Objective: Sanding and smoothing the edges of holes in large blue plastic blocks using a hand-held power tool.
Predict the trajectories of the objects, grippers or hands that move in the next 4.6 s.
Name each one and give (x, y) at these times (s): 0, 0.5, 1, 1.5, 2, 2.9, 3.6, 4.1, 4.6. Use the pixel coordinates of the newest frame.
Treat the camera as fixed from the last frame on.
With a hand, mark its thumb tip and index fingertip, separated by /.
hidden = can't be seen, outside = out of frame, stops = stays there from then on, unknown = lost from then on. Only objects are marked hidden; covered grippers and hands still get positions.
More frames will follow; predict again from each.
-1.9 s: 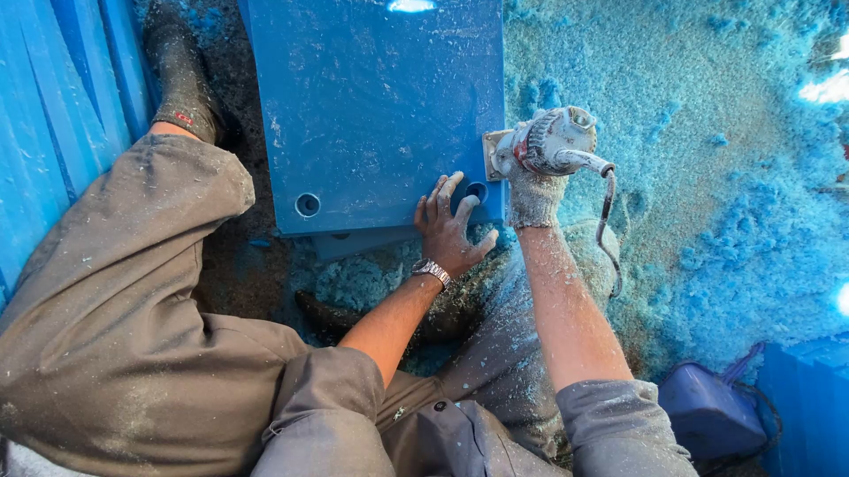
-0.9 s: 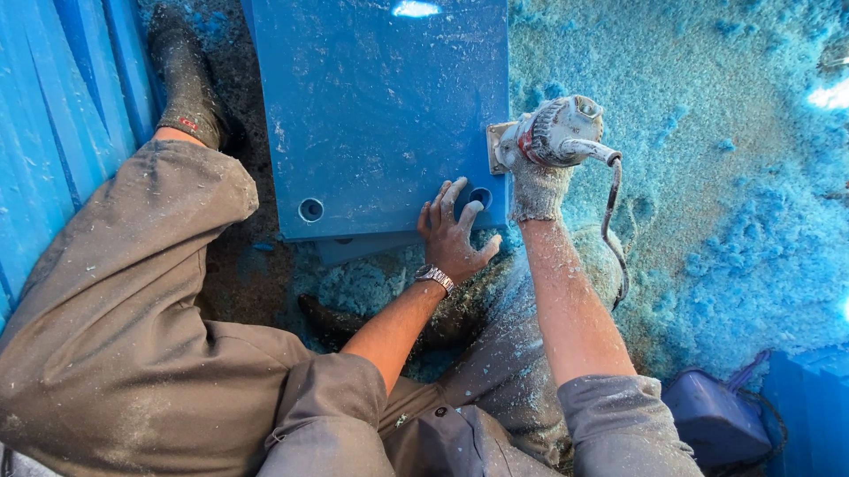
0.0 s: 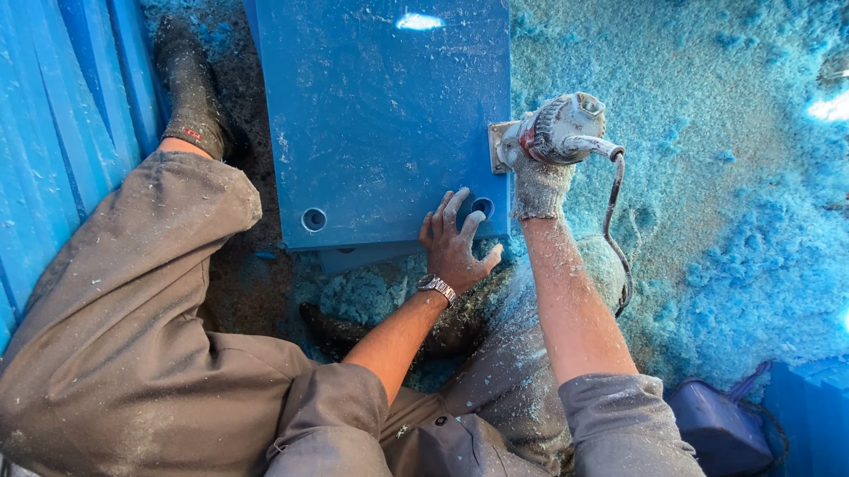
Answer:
corded hand-held trim router: (554, 131) (554, 125) (556, 116) (557, 109) (558, 99) (561, 83) (562, 70) (562, 61) (562, 51)
right hand: (508, 150)/(539, 125) (506, 145)/(540, 115) (508, 137)/(538, 108) (509, 129)/(541, 103) (508, 120)/(544, 95) (512, 104)/(548, 80) (513, 93)/(543, 70) (512, 80)/(543, 57) (513, 73)/(555, 48)

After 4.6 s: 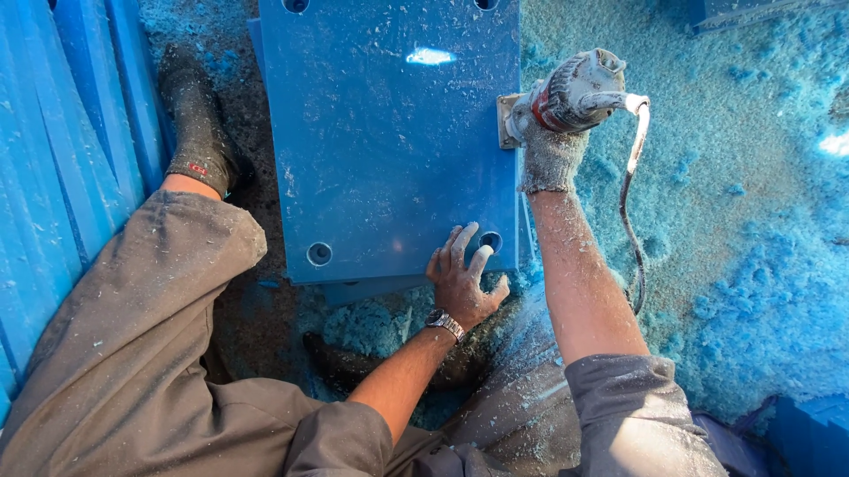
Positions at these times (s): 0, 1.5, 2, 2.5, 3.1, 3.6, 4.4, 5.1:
corded hand-held trim router: (570, 95) (573, 70) (575, 62) (576, 51) (578, 40) (575, 52) (552, 157) (560, 166)
blue plastic block with four holes: (394, 131) (395, 126) (396, 125) (397, 124) (397, 123) (396, 126) (391, 206) (389, 206)
left hand: (502, 280)/(490, 254) (500, 280)/(490, 253) (500, 278)/(490, 253) (497, 277)/(491, 250) (494, 277)/(492, 250) (504, 282)/(494, 251) (493, 283)/(476, 263) (468, 161)/(465, 52)
right hand: (521, 115)/(562, 91) (523, 91)/(554, 68) (525, 81)/(562, 61) (523, 73)/(559, 50) (527, 61)/(563, 41) (524, 74)/(560, 47) (512, 172)/(543, 150) (504, 175)/(532, 153)

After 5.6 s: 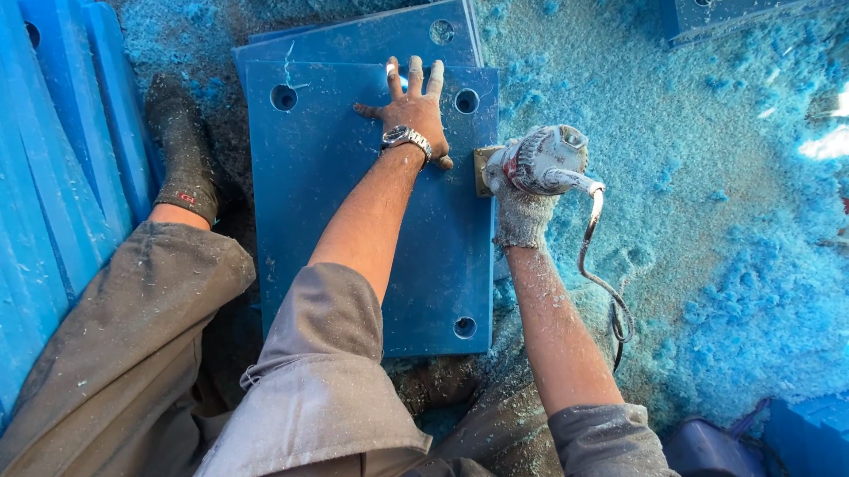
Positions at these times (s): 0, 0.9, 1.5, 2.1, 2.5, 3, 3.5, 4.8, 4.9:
corded hand-held trim router: (539, 162) (542, 147) (544, 138) (545, 124) (544, 117) (547, 107) (548, 96) (550, 69) (551, 66)
right hand: (488, 172)/(517, 147) (490, 157)/(517, 138) (491, 149)/(521, 128) (493, 136)/(521, 119) (494, 129)/(523, 108) (498, 120)/(531, 100) (498, 109)/(539, 93) (502, 84)/(537, 68) (502, 81)/(532, 65)

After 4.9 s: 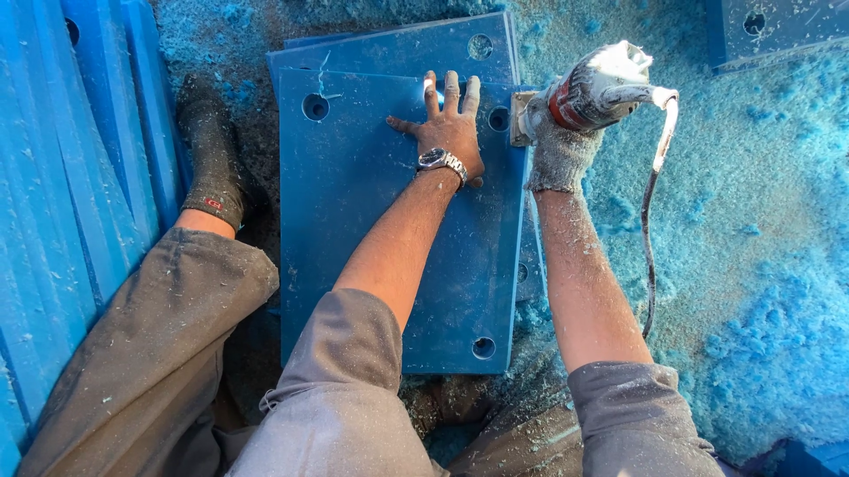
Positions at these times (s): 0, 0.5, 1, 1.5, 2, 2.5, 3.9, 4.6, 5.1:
corded hand-held trim router: (589, 93) (591, 85) (592, 75) (593, 69) (594, 61) (594, 55) (588, 116) (639, 154) (713, 283)
left hand: (477, 181)/(477, 77) (479, 181)/(477, 78) (480, 181)/(477, 79) (479, 179)/(478, 78) (479, 179)/(477, 77) (479, 180)/(477, 79) (479, 182)/(476, 79) (515, 198)/(511, 126) (548, 255)/(568, 185)
right hand: (537, 104)/(569, 89) (538, 96)/(573, 76) (537, 92)/(574, 72) (539, 88)/(575, 67) (539, 83)/(580, 58) (541, 75)/(584, 53) (537, 121)/(568, 100) (606, 157)/(615, 154) (690, 285)/(725, 243)

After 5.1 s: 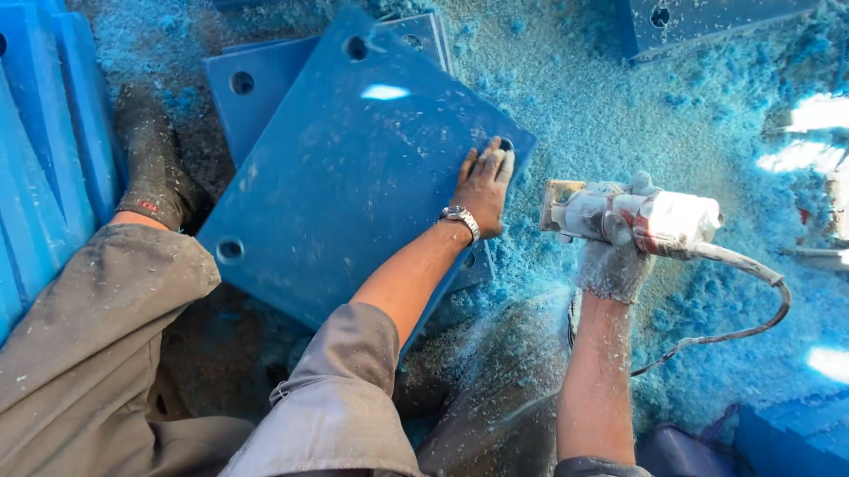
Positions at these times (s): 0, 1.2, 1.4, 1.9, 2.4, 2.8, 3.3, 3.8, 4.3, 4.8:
corded hand-held trim router: (631, 219) (548, 293) (538, 292) (512, 286) (506, 279) (509, 282) stops
blue plastic block with four holes: (365, 189) (352, 167) (361, 165) (354, 164) (351, 161) (351, 161) (347, 161) (354, 160) (348, 156) (350, 164)
left hand: (495, 217)/(507, 147) (439, 282)/(467, 261) (446, 284)/(466, 256) (471, 312)/(467, 254) (469, 307)/(465, 256) (465, 302)/(468, 257) (470, 304)/(472, 257) (477, 302)/(458, 248) (478, 301)/(455, 254) (477, 297)/(454, 256)
right hand: (609, 221)/(642, 182) (517, 289)/(543, 279) (498, 302)/(522, 294) (480, 287)/(498, 276) (472, 283)/(489, 265) (474, 284)/(489, 272) (476, 282)/(491, 273) (482, 281)/(500, 276) (481, 284)/(503, 271) (479, 277)/(511, 253)

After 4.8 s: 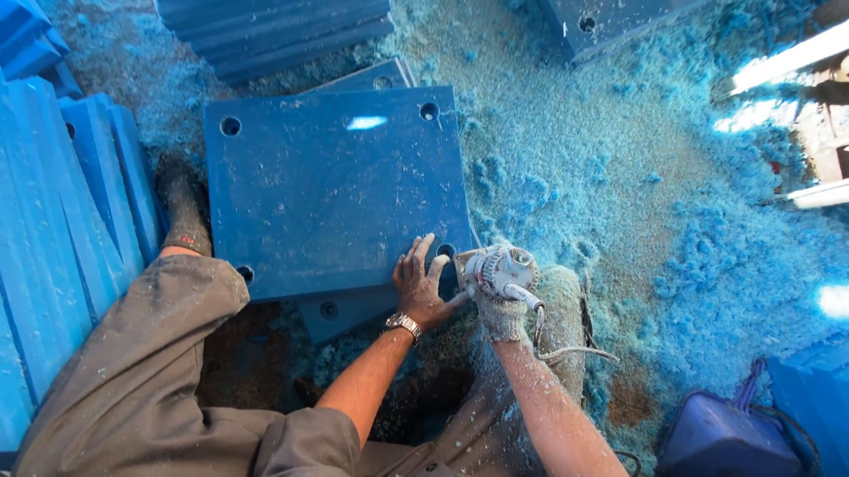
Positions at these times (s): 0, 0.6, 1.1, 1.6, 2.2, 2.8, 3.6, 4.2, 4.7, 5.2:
corded hand-held trim router: (499, 272) (491, 264) (490, 256) (486, 245) (486, 235) (488, 229) (487, 215) (488, 208) (490, 204) (490, 200)
right hand: (466, 270)/(490, 244) (466, 270)/(487, 242) (477, 259)/(492, 234) (489, 255)/(491, 233) (469, 238)/(480, 219) (459, 233)/(481, 210) (473, 218)/(480, 203) (464, 215)/(477, 198) (461, 214)/(477, 195) (461, 208)/(480, 193)

